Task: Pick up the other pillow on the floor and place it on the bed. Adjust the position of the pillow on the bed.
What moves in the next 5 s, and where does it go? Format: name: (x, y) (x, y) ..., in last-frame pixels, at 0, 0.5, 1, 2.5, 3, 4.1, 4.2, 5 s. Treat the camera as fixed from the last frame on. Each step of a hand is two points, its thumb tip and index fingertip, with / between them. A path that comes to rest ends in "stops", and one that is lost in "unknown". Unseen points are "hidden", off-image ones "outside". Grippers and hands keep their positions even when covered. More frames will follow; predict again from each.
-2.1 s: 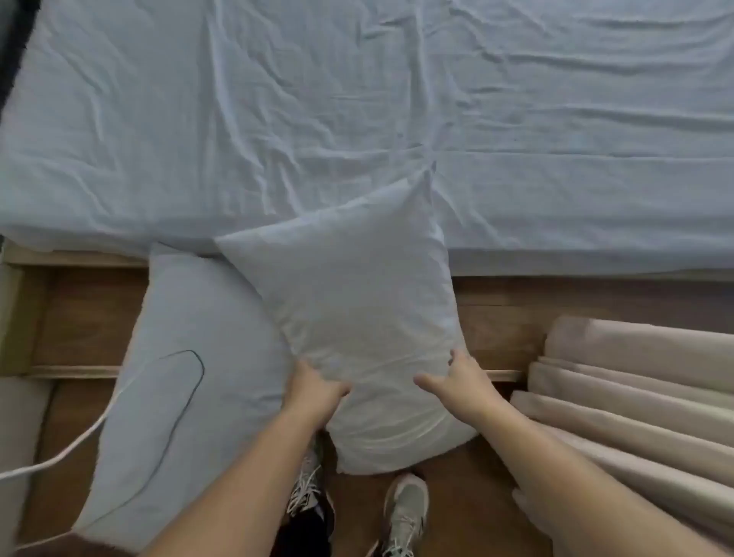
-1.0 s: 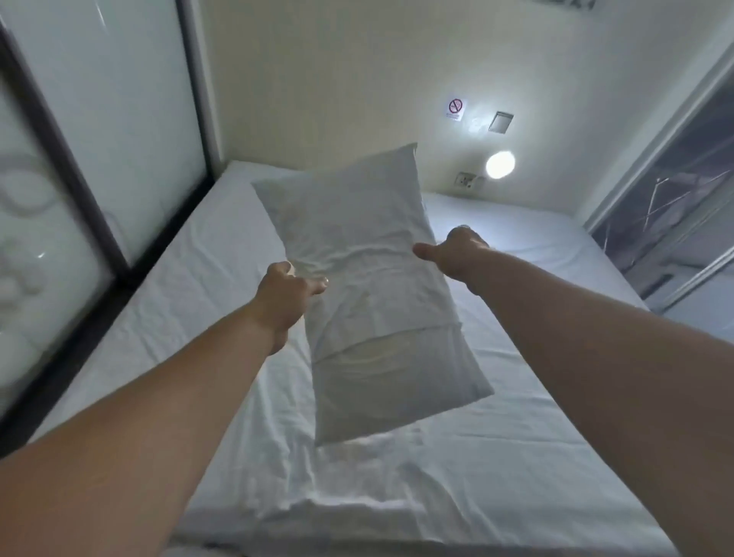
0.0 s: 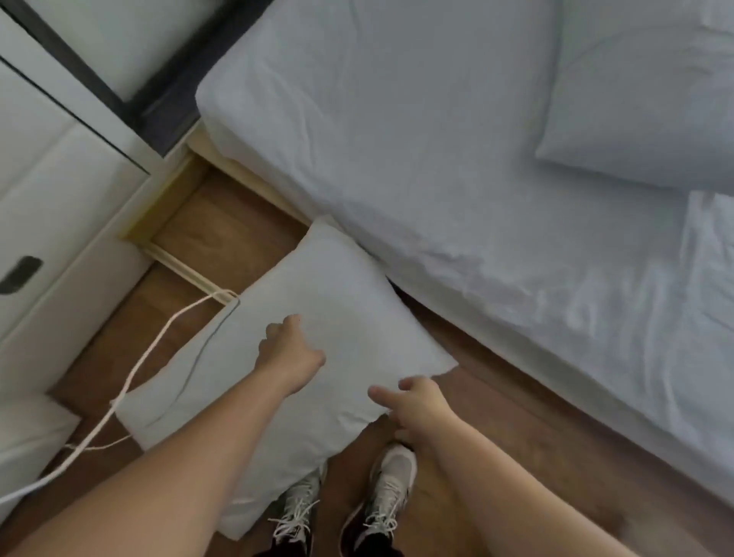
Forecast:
white pillow: (292, 373) (295, 366) (459, 197) outside outside outside outside outside
left hand: (324, 354)/(292, 316) (277, 347)/(257, 329) (362, 101)/(329, 117) outside outside outside outside outside
right hand: (367, 391)/(400, 390) (305, 393)/(324, 394) (557, 161)/(584, 199) outside outside outside outside outside

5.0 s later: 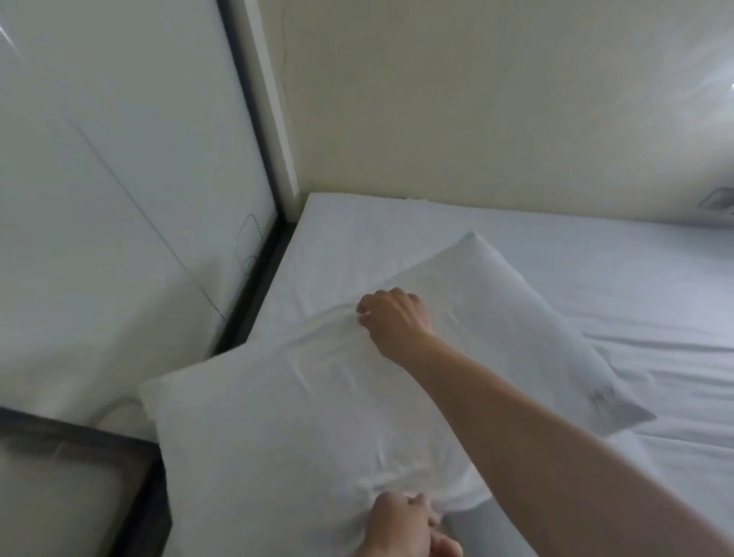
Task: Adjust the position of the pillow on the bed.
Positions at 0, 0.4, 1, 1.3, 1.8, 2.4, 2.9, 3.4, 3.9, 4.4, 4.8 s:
white pillow: (373, 402) (382, 421) (375, 386) (363, 311) (355, 329) (355, 329) (324, 329) (350, 337) (343, 328) (341, 331) (343, 344)
left hand: (420, 492)/(433, 520) (325, 373)/(308, 347) (305, 323)/(299, 335) (279, 234)/(279, 233) (304, 315)/(290, 296) (311, 343)/(275, 328) (263, 312)/(256, 310) (291, 325)/(280, 321) (332, 292)/(328, 270) (294, 352)/(279, 332) (316, 411)/(304, 386)
right hand: (365, 311)/(362, 304) (419, 395)/(452, 371) (446, 378)/(456, 391) (454, 242)/(455, 253) (431, 315)/(440, 330) (449, 351)/(465, 366) (375, 357)/(383, 362) (419, 368)/(424, 361) (342, 297)/(349, 273) (387, 349)/(405, 336) (373, 444)/(382, 429)

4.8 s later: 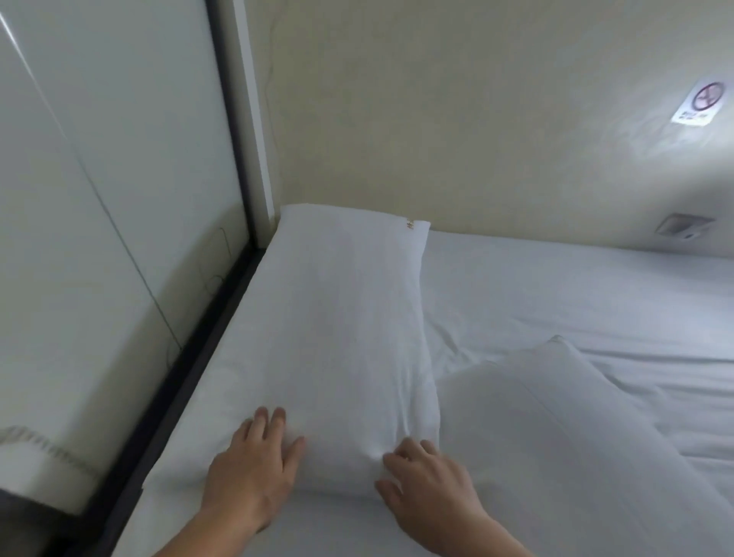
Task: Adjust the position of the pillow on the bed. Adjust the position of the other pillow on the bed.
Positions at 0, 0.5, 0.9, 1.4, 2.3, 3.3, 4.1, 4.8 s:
white pillow: (579, 471) (579, 471) (579, 471) outside outside outside outside outside
left hand: (299, 436)/(282, 409) outside outside outside outside outside outside outside
right hand: (378, 474)/(385, 458) outside outside outside unknown

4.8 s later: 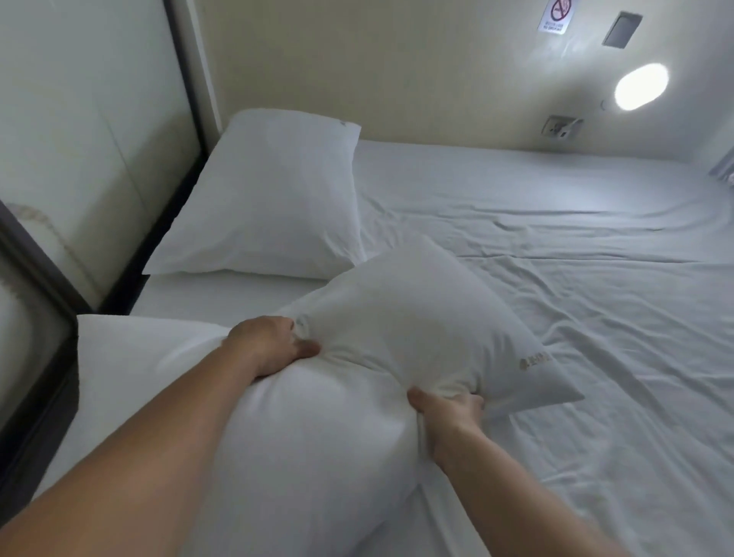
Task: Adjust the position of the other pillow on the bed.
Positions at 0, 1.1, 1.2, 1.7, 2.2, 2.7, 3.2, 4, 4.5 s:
white pillow: (321, 408) (298, 446) (299, 436) (230, 491) (248, 492) (237, 512) (243, 517) stops
left hand: (324, 344)/(294, 337) (151, 514)/(74, 503) (159, 530)/(114, 539) (27, 552)/outside outside outside outside outside outside
right hand: (407, 391)/(458, 405) (363, 435)/(418, 423) (351, 440)/(410, 423) (293, 455)/(365, 399) (257, 452)/(333, 396) outside/(274, 517) outside outside outside

